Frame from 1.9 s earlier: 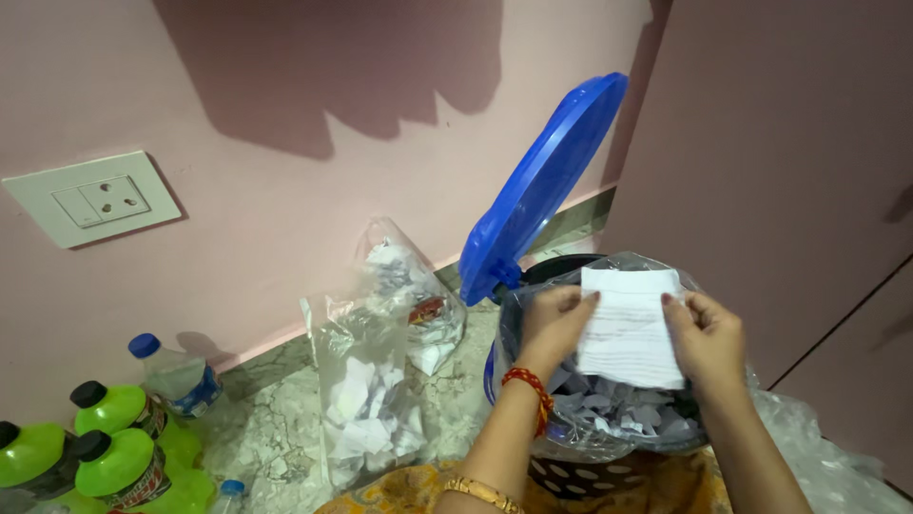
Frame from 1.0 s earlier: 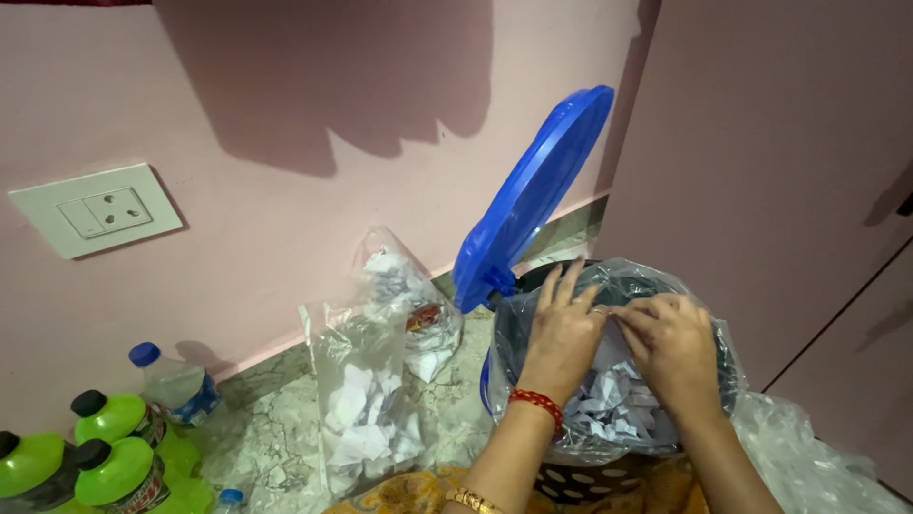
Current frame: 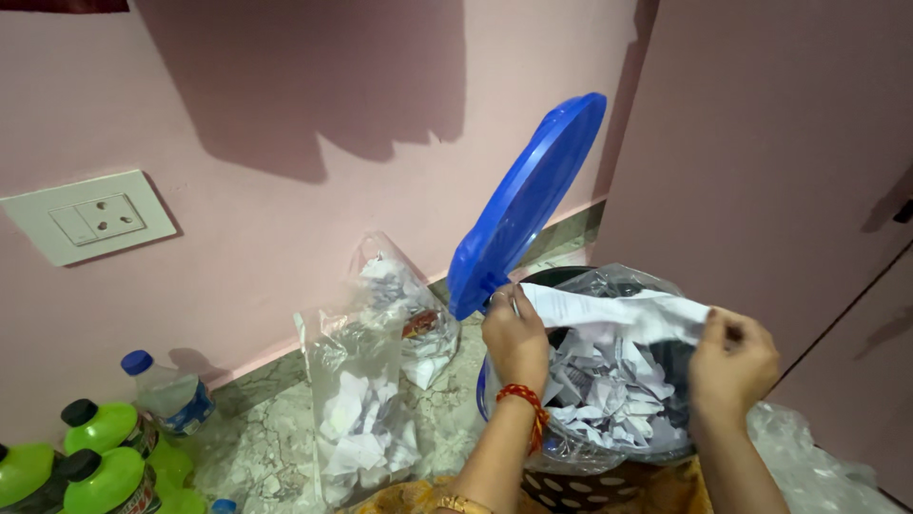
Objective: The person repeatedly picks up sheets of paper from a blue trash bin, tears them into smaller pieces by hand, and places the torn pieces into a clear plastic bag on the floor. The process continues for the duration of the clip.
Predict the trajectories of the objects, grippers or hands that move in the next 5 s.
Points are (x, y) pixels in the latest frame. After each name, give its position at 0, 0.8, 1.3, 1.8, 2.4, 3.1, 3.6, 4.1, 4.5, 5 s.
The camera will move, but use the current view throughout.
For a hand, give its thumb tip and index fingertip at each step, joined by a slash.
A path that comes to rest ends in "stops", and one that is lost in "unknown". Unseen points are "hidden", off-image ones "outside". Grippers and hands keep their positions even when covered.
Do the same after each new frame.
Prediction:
white lined paper sheet: (616, 313) (603, 324) (610, 316) (590, 341) (592, 350) (586, 329) (520, 295) (590, 322) (530, 300) (521, 303)
left hand: (516, 287)/(518, 290) (553, 294)/(564, 294) (597, 322)/(601, 313) (584, 321)/(581, 318) (576, 304)/(577, 320) (593, 317)/(580, 308) (527, 297)/(536, 296) (574, 307)/(560, 313) (513, 283)/(520, 275) (535, 278)/(527, 289)
right hand: (715, 314)/(716, 321) (653, 302)/(659, 300) (643, 304)/(651, 301) (600, 331)/(602, 313) (613, 324)/(611, 310) (613, 323)/(615, 323) (617, 365)/(630, 351) (603, 326)/(599, 322) (600, 329)/(600, 321) (580, 409)/(558, 379)

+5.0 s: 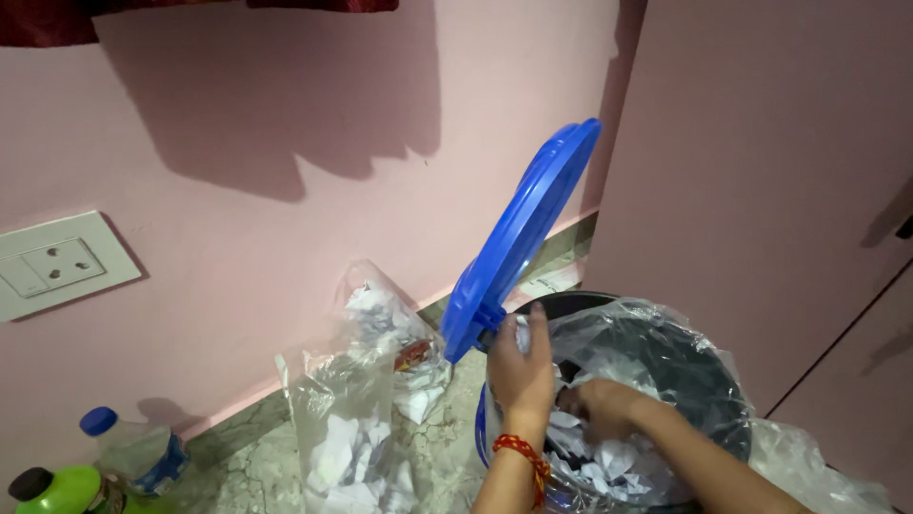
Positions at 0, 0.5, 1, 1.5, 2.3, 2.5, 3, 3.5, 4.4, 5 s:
white paper piece with printed text: (573, 404) (600, 360) (611, 359) (627, 399) (620, 383) (618, 398) (617, 398) (631, 364) (612, 362) (605, 359)
left hand: (536, 309)/(528, 319) (592, 332)/(549, 330) (590, 351)/(566, 330) (612, 370)/(601, 368) (607, 352)/(598, 329) (608, 361)/(598, 356) (605, 359)/(611, 361) (572, 336)/(578, 340) (598, 354)/(594, 345) (551, 329)/(560, 336)
right hand: (588, 442)/(563, 409) (633, 363)/(618, 355) (627, 360)/(623, 339) (623, 368)/(608, 355) (635, 351)/(627, 343) (628, 360)/(617, 350) (627, 360)/(619, 346) (685, 326)/(682, 316) (623, 353)/(617, 331) (677, 332)/(676, 331)

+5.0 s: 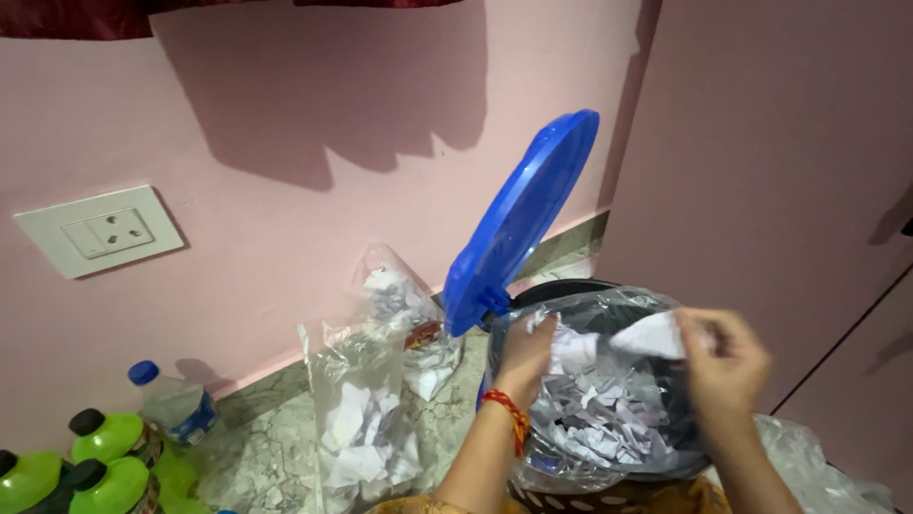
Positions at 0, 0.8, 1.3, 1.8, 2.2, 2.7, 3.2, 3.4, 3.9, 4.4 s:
white paper piece with printed text: (606, 344) (612, 357) (608, 373) (586, 345) (602, 344) (578, 317) (544, 330) (528, 324) hidden hidden
crumpled white paper piece: hidden hidden hidden hidden hidden hidden hidden (601, 401) (629, 345) (598, 347)
left hand: (556, 314)/(565, 322) (613, 321)/(604, 347) (606, 346)/(603, 350) (567, 320)/(559, 328) (592, 320)/(588, 319) (560, 309)/(544, 302) (526, 310)/(541, 308) (549, 308)/(544, 327) (598, 332)/(595, 333) (585, 319)/(579, 333)
right hand: (676, 319)/(675, 318) (639, 338)/(636, 338) (626, 352)/(620, 344) (691, 318)/(687, 315) (641, 341)/(634, 336) (648, 336)/(643, 331) (603, 464)/(573, 435) (598, 413)/(586, 391) (643, 340)/(637, 339) (613, 366)/(603, 322)

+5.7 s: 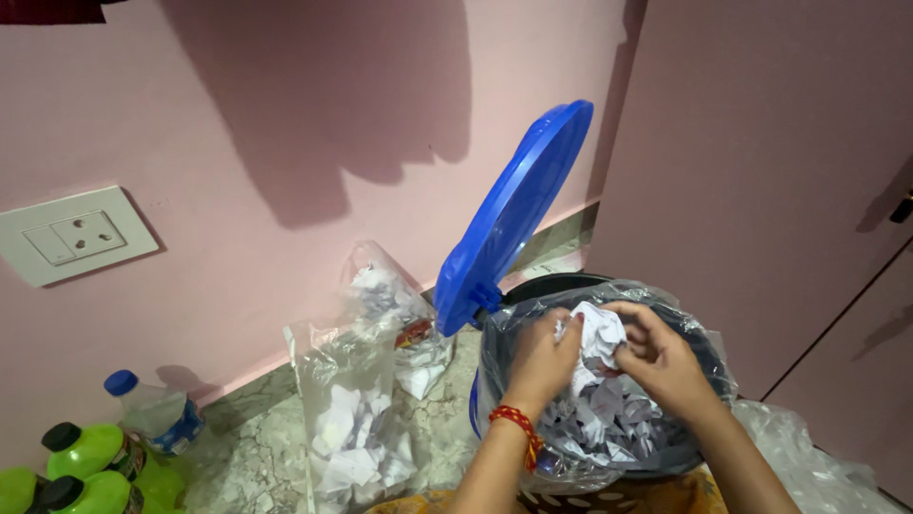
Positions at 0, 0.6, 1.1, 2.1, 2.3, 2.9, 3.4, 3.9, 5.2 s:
crumpled white paper piece: (596, 337) (612, 336) (617, 329) (618, 343) (619, 359) (613, 391) (608, 379) (644, 347) (606, 342)
left hand: (580, 318)/(575, 323) (566, 332)/(577, 338) (575, 309)/(576, 349) (625, 354)/(590, 289) (602, 333)/(590, 324) (603, 345)/(592, 339) (593, 339)/(592, 353) (555, 317)/(563, 327) (564, 311)/(565, 320)
right hand: (618, 352)/(606, 315) (667, 314)/(653, 302) (636, 327)/(637, 314) (634, 333)/(635, 326) (628, 330)/(626, 333) (617, 345)/(610, 337) (612, 342)/(609, 330) (696, 309)/(695, 302) (623, 346)/(625, 346)

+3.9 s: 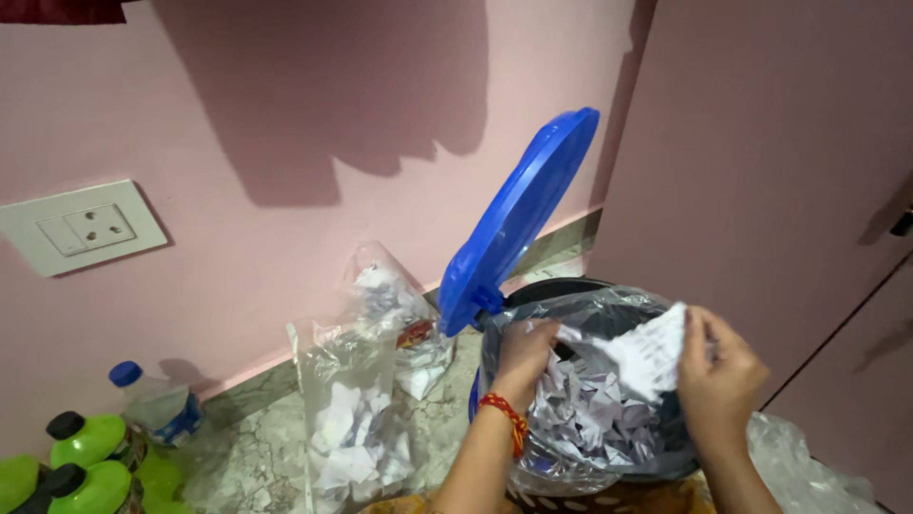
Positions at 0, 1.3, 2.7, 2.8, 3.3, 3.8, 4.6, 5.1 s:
crumpled white paper piece: (642, 351) (604, 345) (589, 369) (633, 346) (587, 362) (536, 313) (523, 322) hidden
white paper scraps with handwriting: hidden hidden hidden hidden hidden hidden (601, 366) (610, 336)
left hand: (554, 319)/(563, 329) (563, 314)/(564, 323) (575, 329)/(569, 348) (543, 320)/(544, 337) (610, 346)/(582, 367) (522, 292)/(518, 321) (544, 289)/(534, 325) (607, 356)/(586, 312)
right hand: (695, 314)/(694, 308) (621, 349)/(624, 350) (606, 357)/(600, 350) (653, 337)/(647, 339) (605, 360)/(612, 319) (668, 319)/(657, 313) (584, 387)/(571, 374) (616, 342)/(613, 344)

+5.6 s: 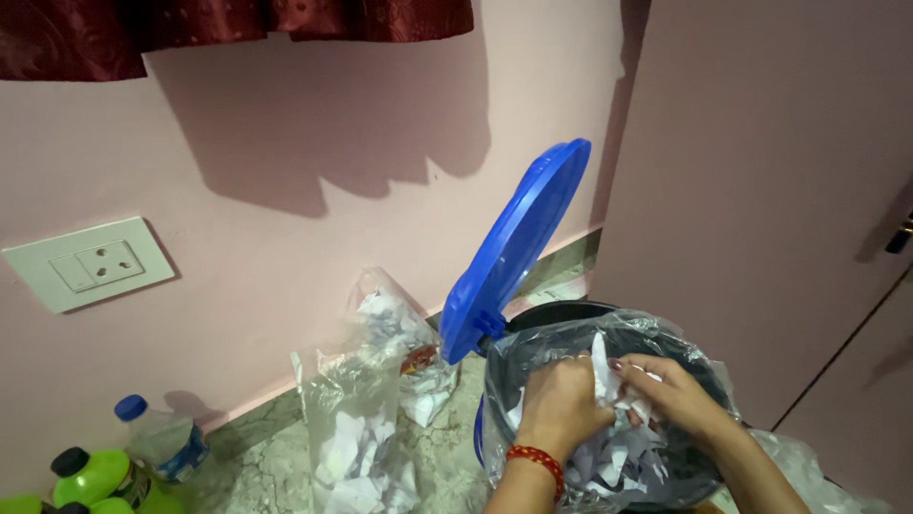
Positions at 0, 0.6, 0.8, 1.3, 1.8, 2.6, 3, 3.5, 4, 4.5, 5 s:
white paper scraps with handwriting: (603, 371) (598, 364) (606, 356) (612, 358) (621, 358) (623, 360) (618, 352) (609, 364) (597, 350) (582, 350) (602, 377)
left hand: (615, 404)/(595, 380) (586, 355)/(570, 350) (587, 358)/(580, 353) (586, 351)/(577, 345) (596, 374)/(595, 373) (595, 366)/(586, 364) (592, 361)/(593, 364) (580, 358)/(581, 360) (570, 351)/(571, 348) (583, 352)/(577, 353) (589, 357)/(578, 332)
right hand: (619, 366)/(611, 383) (624, 365)/(615, 358) (640, 351)/(628, 349) (628, 358)/(625, 353) (649, 345)/(647, 355) (647, 348)/(641, 333) (616, 365)/(618, 320) (633, 370)/(636, 356) (613, 385)/(608, 360) (599, 396)/(590, 373) (621, 372)/(617, 356)

